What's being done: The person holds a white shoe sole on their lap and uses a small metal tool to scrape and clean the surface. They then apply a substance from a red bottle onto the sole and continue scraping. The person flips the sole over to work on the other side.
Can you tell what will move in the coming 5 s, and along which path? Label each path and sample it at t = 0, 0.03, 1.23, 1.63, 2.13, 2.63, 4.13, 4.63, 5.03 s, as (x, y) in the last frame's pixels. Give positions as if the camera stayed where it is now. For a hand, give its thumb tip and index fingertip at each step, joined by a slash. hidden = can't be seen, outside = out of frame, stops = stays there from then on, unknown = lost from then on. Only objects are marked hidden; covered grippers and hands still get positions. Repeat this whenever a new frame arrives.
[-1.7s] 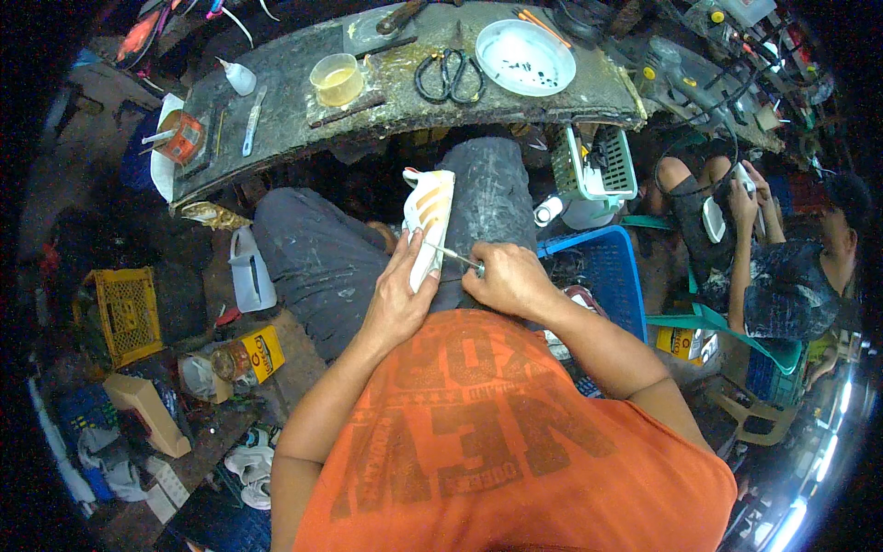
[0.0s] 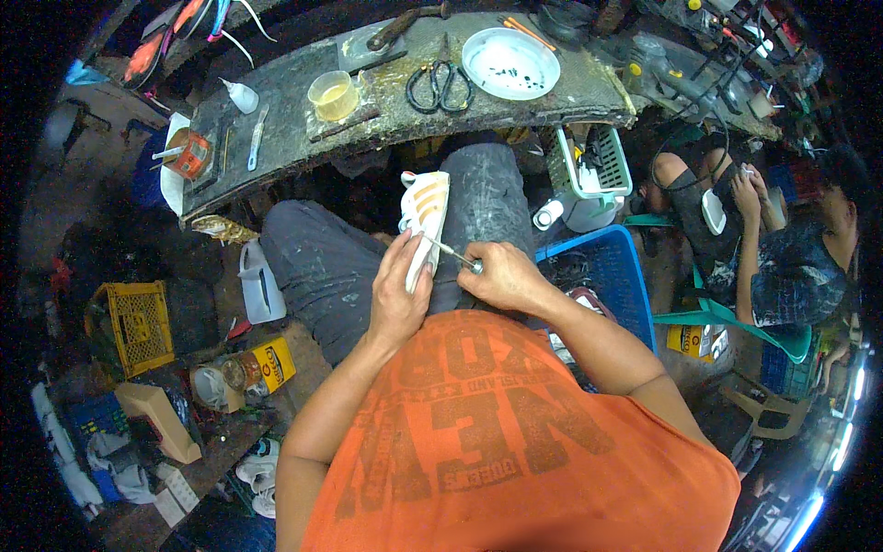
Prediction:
metal screwdriver with red handle: (475, 266) (475, 266) (469, 275) (468, 278) (494, 265) (502, 278) (491, 281) stops
left hand: (424, 269)/(418, 236) (424, 269)/(417, 236) (423, 267)/(414, 233) (423, 267)/(414, 234) (427, 271)/(413, 235) (445, 269)/(437, 232) stops
right hand: (464, 273)/(473, 269) (464, 274)/(473, 269) (460, 282)/(467, 270) (460, 284)/(468, 273) (477, 274)/(483, 267) (489, 286)/(492, 284) (481, 286)/(490, 280) stops

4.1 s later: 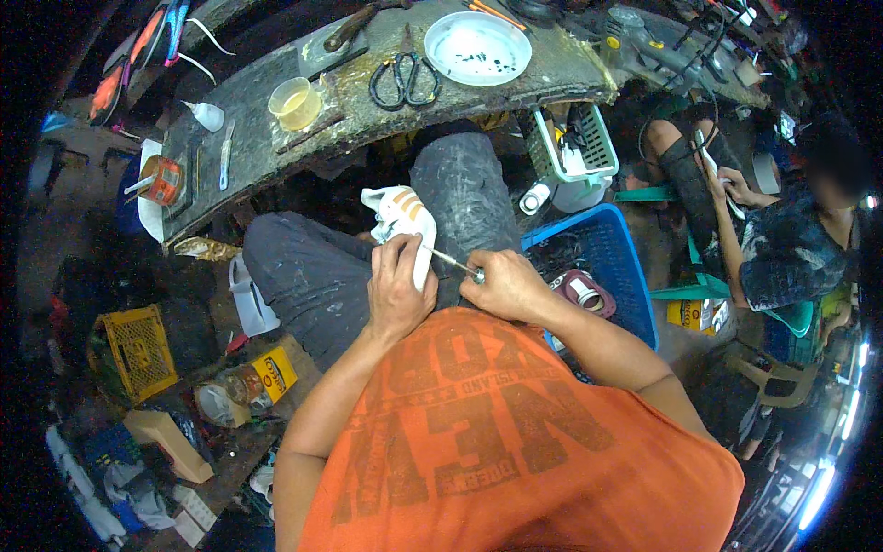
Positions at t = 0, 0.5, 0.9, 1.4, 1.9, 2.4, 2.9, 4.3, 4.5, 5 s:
white sneaker with orange stripes: (410, 222) (409, 222) (410, 222) (415, 202) (415, 209) (414, 209) (415, 208) (393, 226) stops
metal screwdriver with red handle: (477, 276) (476, 279) (476, 280) (508, 254) (490, 261) (489, 265) (491, 270) stops
left hand: (424, 270)/(418, 236) (423, 269)/(418, 235) (425, 270)/(420, 236) (442, 258)/(440, 211) (442, 250)/(441, 218) (442, 248)/(443, 219) (441, 251)/(443, 218) (440, 260)/(440, 218) stops
right hand: (466, 282)/(476, 275) (468, 286)/(475, 274) (468, 286)/(474, 273) (492, 261)/(498, 263) (477, 270)/(485, 266) (477, 274)/(485, 268) (480, 276)/(486, 269) stops

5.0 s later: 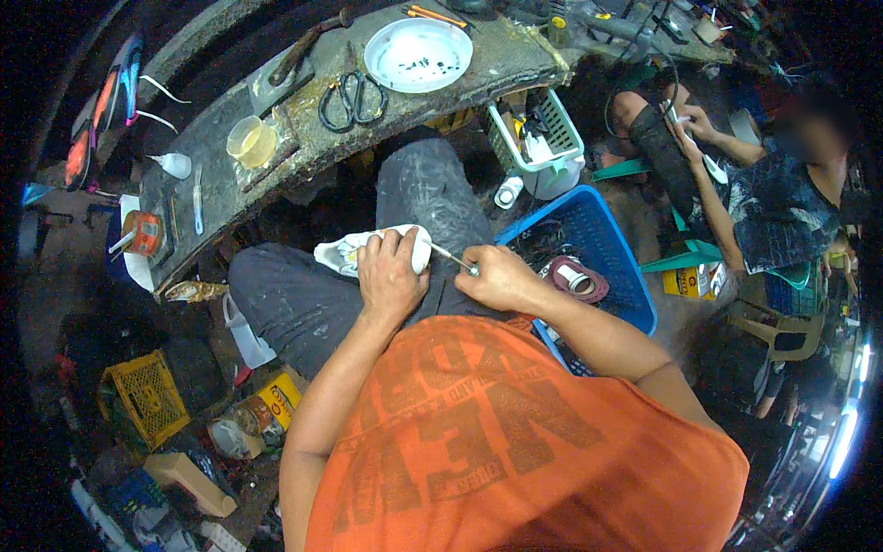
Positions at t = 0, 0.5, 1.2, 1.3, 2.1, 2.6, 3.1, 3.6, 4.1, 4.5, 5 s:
white sneaker with orange stripes: (364, 243) (357, 249) (357, 256) (356, 256) (359, 242) (360, 242) (360, 242) (360, 242) (402, 206) (405, 218) (405, 226)
metal screwdriver with red handle: (472, 269) (472, 269) (472, 268) (473, 270) (486, 256) (486, 259) (485, 261) (484, 263) (491, 229) (479, 227) (459, 224)
left hand: (418, 268)/(414, 229) (423, 258)/(415, 231) (428, 252)/(416, 237) (428, 255)/(416, 229) (423, 250)/(419, 212) (422, 251)/(419, 213) (422, 249)/(420, 212) (423, 251)/(419, 213) (401, 223)/(381, 208) (393, 240)/(391, 208) (394, 247)/(395, 209)
right hand: (458, 279)/(470, 273) (459, 276)/(469, 269) (460, 276)/(470, 269) (459, 277)/(469, 269) (473, 268)/(482, 262) (475, 271)/(483, 263) (475, 272)/(482, 263) (474, 273)/(482, 263) (468, 237)/(471, 241) (459, 237)/(466, 241) (447, 233)/(461, 233)

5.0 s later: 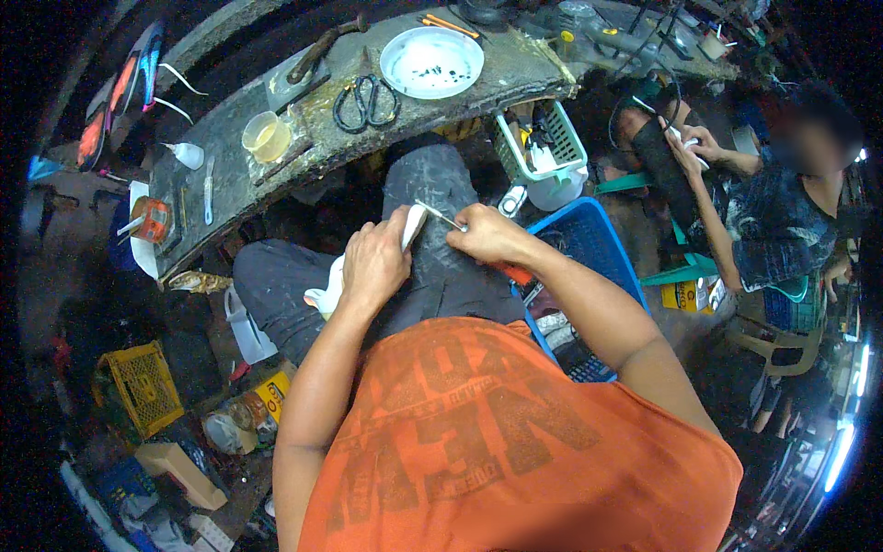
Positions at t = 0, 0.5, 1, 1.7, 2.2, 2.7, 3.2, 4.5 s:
white sneaker with orange stripes: (411, 228) (410, 224) (410, 225) (411, 224) (400, 238) (402, 245) stops
left hand: (400, 248)/(402, 211) (398, 246)/(401, 212) (402, 244)/(403, 210) (403, 245)/(402, 221) (390, 272)/(391, 211) stops

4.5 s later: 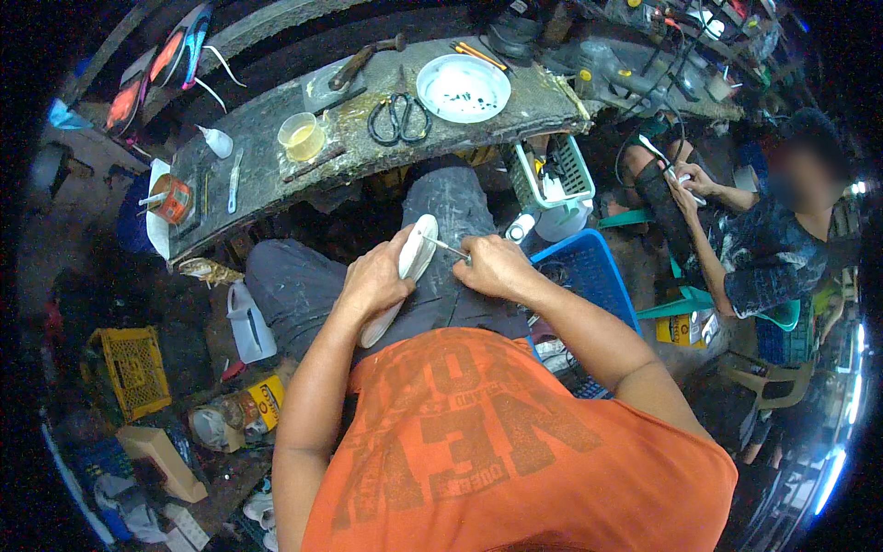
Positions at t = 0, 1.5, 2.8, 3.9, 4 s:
left hand: (407, 284)/(409, 226) (408, 288)/(396, 223) (393, 303)/(393, 241) (413, 265)/(406, 236) (414, 266)/(406, 238)

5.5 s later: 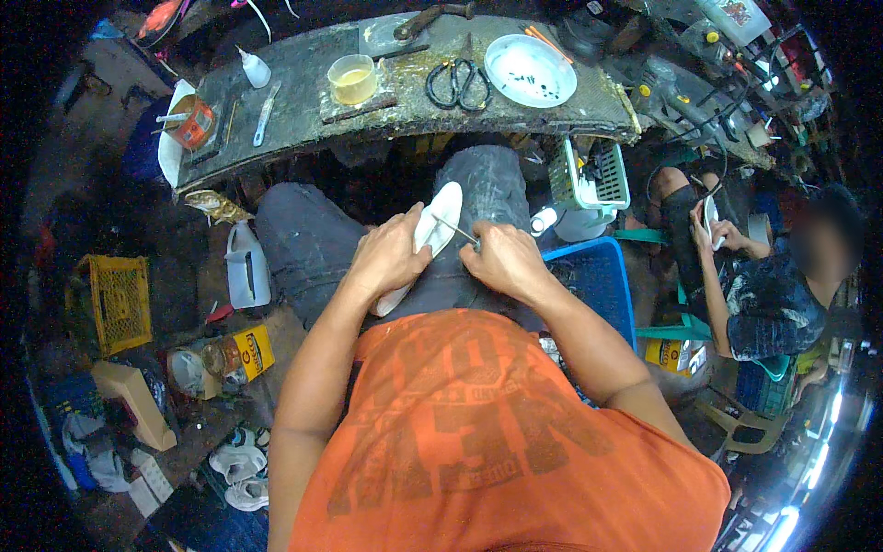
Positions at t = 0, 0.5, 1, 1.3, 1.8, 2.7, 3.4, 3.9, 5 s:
metal screwdriver with red handle: (476, 243) (476, 242) (483, 235) (479, 245) (472, 255) (471, 252) (470, 262) stops
left hand: (424, 247)/(413, 202) (425, 250)/(425, 199) (416, 254)/(410, 195) (417, 263)/(405, 203) (420, 265)/(413, 214) (420, 265)/(417, 212) (420, 265)/(402, 223) stops
right hand: (469, 249)/(482, 243) (469, 248)/(481, 242) (471, 240)/(483, 233) (465, 249)/(479, 243) (466, 260)/(480, 253) (468, 260)/(481, 252) (461, 265)/(474, 259) (462, 274)/(475, 267) (461, 274)/(473, 266)

